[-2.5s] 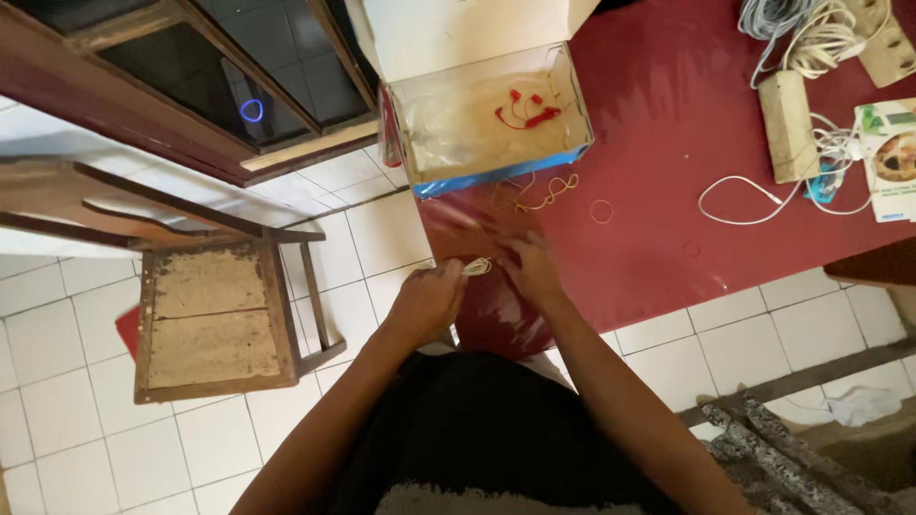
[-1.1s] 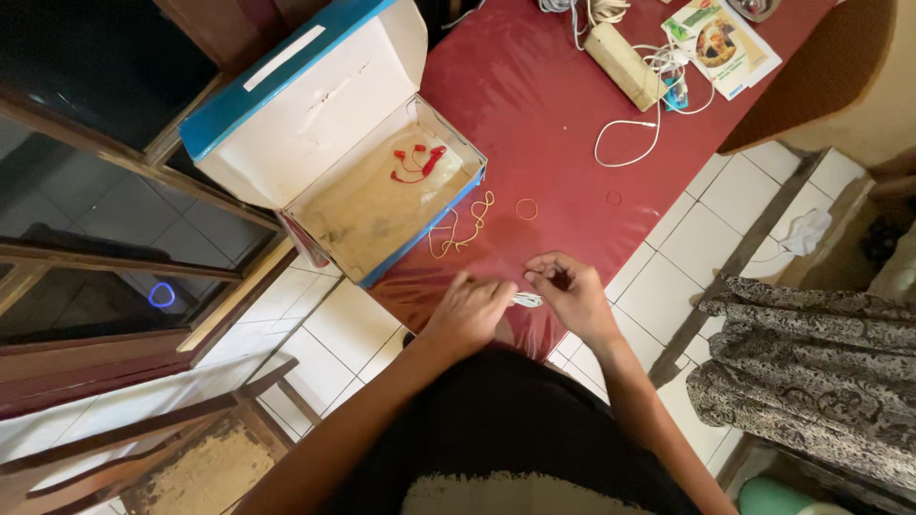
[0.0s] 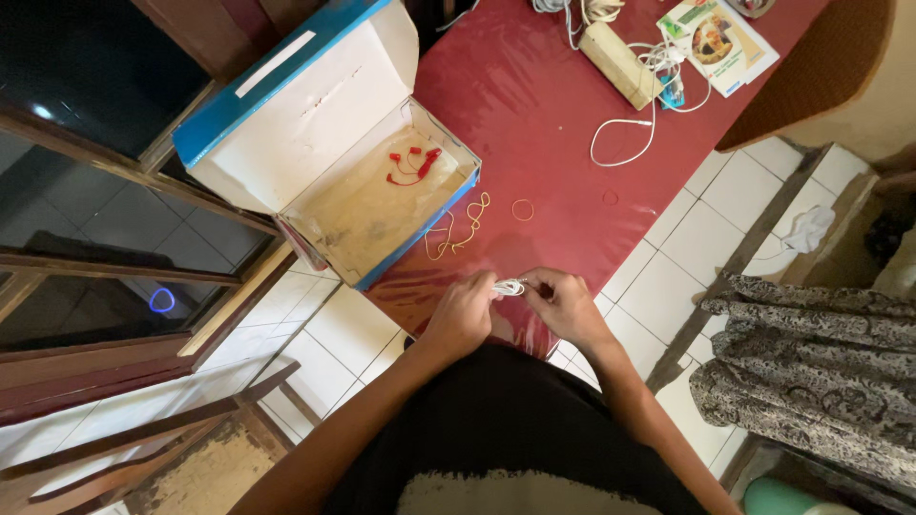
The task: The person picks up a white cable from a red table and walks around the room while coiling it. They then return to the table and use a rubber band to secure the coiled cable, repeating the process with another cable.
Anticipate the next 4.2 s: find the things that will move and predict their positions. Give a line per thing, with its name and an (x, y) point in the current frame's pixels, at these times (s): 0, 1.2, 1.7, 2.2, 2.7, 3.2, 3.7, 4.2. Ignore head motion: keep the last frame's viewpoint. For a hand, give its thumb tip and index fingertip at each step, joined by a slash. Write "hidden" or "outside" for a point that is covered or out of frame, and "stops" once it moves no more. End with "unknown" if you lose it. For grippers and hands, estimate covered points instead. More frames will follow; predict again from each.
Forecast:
small bundled white cable: (508, 288) (503, 289) (512, 274) (521, 275) (523, 282) (531, 295) (529, 301) (527, 307)
left hand: (487, 295)/(493, 290) (482, 296)/(485, 290) (484, 279)/(492, 277) (492, 284)/(500, 279) (494, 287)/(503, 285) (496, 296)/(509, 293) (495, 294)/(499, 288) (498, 306)/(513, 299)
right hand: (529, 290)/(521, 283) (519, 307)/(524, 308) (518, 295)/(509, 291) (528, 251)/(517, 246) (527, 268)/(514, 265) (530, 267)/(528, 265) (514, 304)/(513, 294) (526, 288)/(521, 297)

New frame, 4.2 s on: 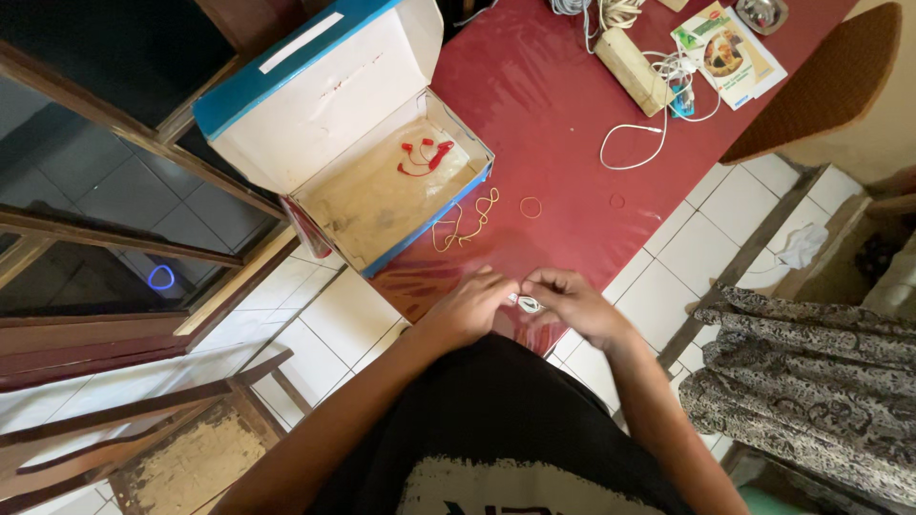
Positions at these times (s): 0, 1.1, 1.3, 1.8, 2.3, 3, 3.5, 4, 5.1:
small bundled white cable: (527, 303) (517, 258) (516, 272) (514, 286) (517, 289) (524, 318) (532, 311) (529, 303) (541, 265)
left hand: (498, 301)/(513, 295) (500, 266)/(503, 259) (495, 279)/(504, 266) (518, 289)/(504, 268) (515, 292)/(502, 289) (527, 297)/(531, 296) (526, 298)/(533, 296) (525, 282)/(527, 280) (533, 249)/(538, 241)
right hand: (527, 284)/(521, 293) (515, 285)/(513, 296) (513, 304)/(511, 300) (531, 292)/(525, 295) (528, 290)/(525, 295) (530, 306)/(531, 301) (539, 295)/(539, 296) (535, 284)/(536, 282) (549, 258)/(549, 241)

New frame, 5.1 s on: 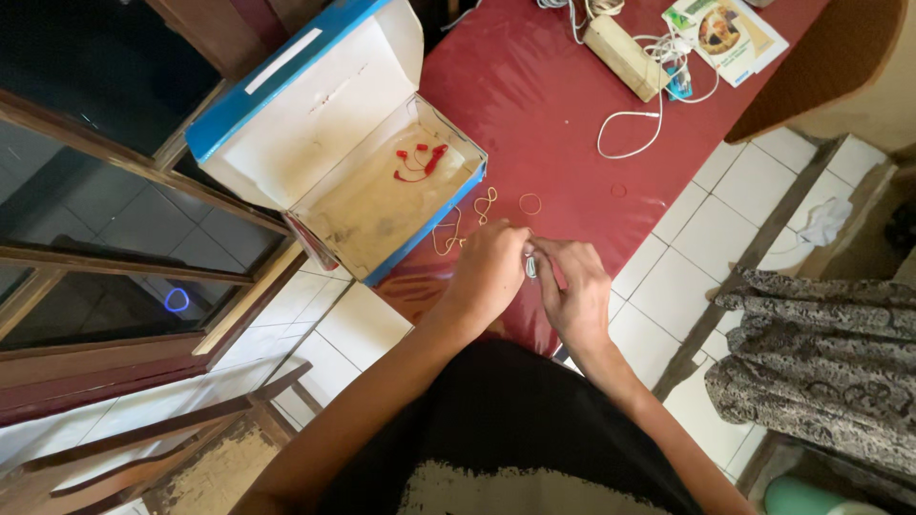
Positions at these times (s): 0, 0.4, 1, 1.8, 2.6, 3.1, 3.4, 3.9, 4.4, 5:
small bundled white cable: (531, 265) (539, 259) (535, 266) (521, 263) (521, 273) (503, 288) (506, 269) (503, 258) (476, 282) (394, 175)
left hand: (523, 249)/(528, 239) (529, 246)/(530, 236) (534, 252)/(544, 247) (520, 270)/(529, 263) (502, 280)/(500, 279) (498, 299)/(498, 296) (500, 291)/(505, 274) (501, 262)/(504, 251) (466, 275)/(467, 270) (370, 178)/(366, 167)
right hand: (537, 257)/(535, 240) (546, 242)/(540, 239) (549, 258)/(545, 257) (538, 277)/(531, 275) (535, 288)/(533, 286) (507, 297)/(510, 294) (511, 278)/(508, 279) (515, 271)/(520, 262) (502, 279)/(497, 261) (386, 167)/(381, 173)

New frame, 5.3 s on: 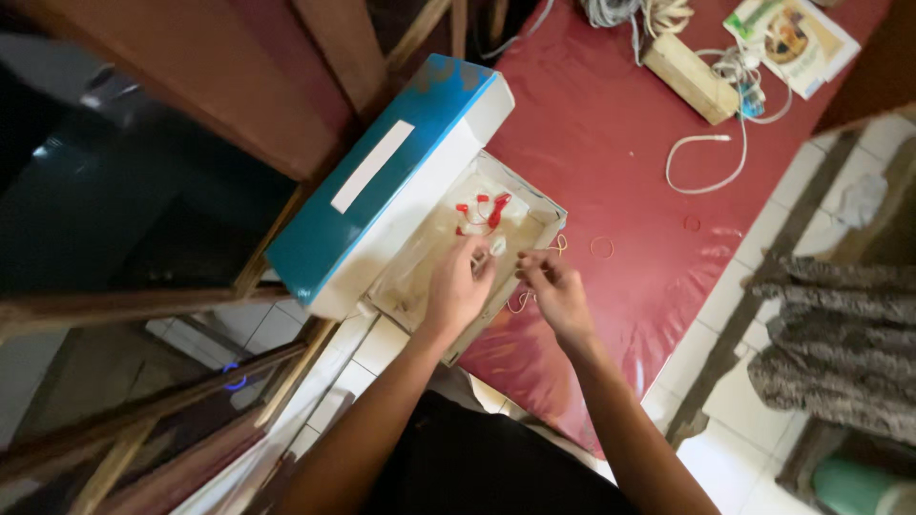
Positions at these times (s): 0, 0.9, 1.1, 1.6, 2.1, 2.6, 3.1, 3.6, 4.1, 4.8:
left hand: (495, 257)/(487, 247) (563, 275)/(565, 230) (628, 319)/(640, 267) (850, 476)/(884, 424) outside outside outside outside outside/(906, 200) outside/(902, 199)
right hand: (532, 261)/(523, 256) (632, 300)/(646, 280) (718, 361)/(744, 334) outside outside outside outside outside outside outside

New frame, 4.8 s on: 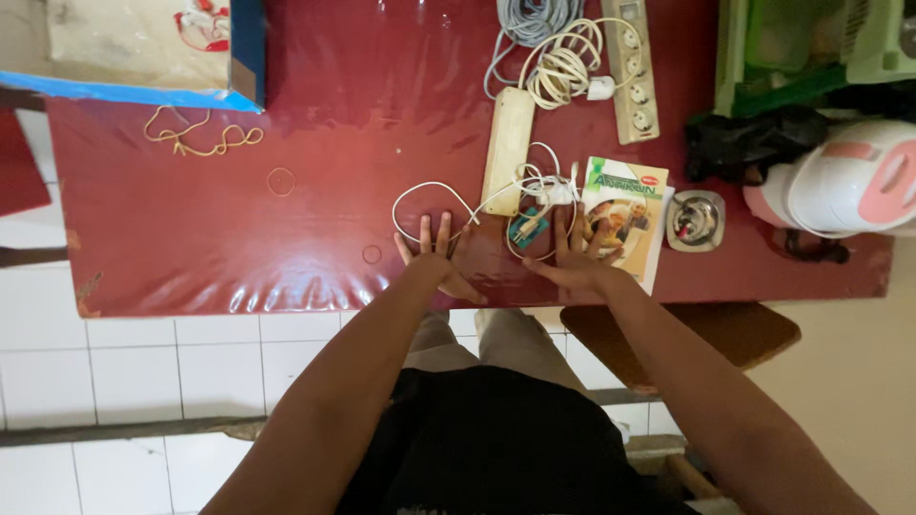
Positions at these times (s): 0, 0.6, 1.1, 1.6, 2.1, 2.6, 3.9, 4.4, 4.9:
white charging cable: (432, 205) (437, 218) (452, 253) (424, 269) (459, 312) (386, 292) (233, 421) (74, 494) outside
left hand: (486, 306)/(465, 227) (457, 262)/(446, 221) (466, 307)/(470, 304) (358, 381)/(368, 378) (468, 378)/(441, 343) (312, 391)/(322, 379) (255, 480)/(252, 466) outside outside
right hand: (522, 266)/(559, 212) (526, 269)/(548, 202) (564, 235)/(570, 227) (534, 255)/(525, 239) (465, 348)/(453, 338) (481, 262)/(478, 262) (180, 470)/(192, 460) outside outside

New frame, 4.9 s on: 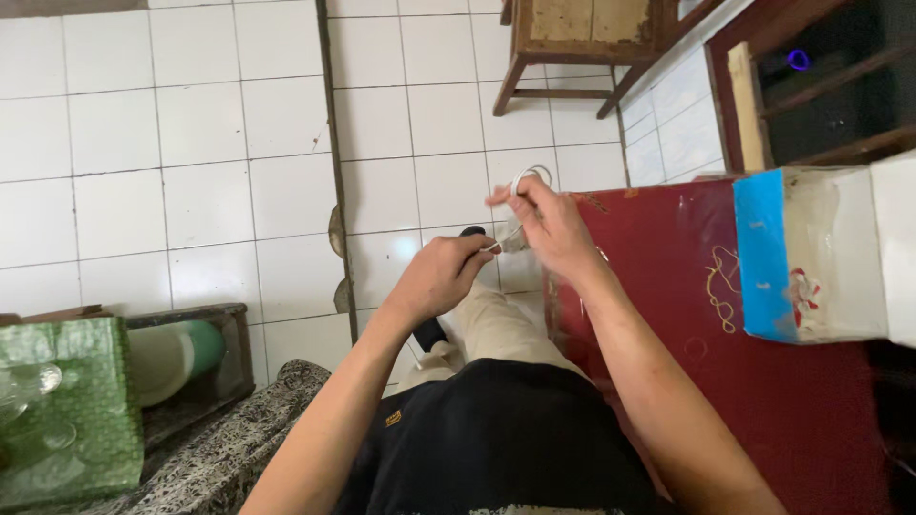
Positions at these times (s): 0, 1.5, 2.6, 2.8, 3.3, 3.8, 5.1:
white charging cable: (520, 193) (435, 83) (443, 77) (459, 81) (537, 118) (551, 133) (515, 155)
left hand: (488, 253)/(492, 249) (412, 61)/(421, 68) (434, 55)/(438, 72) (447, 44)/(456, 62) (523, 103)/(536, 132) (519, 155)/(513, 159) (526, 112)/(524, 123)
right hand: (511, 195)/(515, 208) (448, 71)/(430, 99) (464, 50)/(447, 75) (487, 61)/(458, 70) (567, 119)/(545, 118) (537, 142)/(529, 167) (538, 121)/(512, 141)

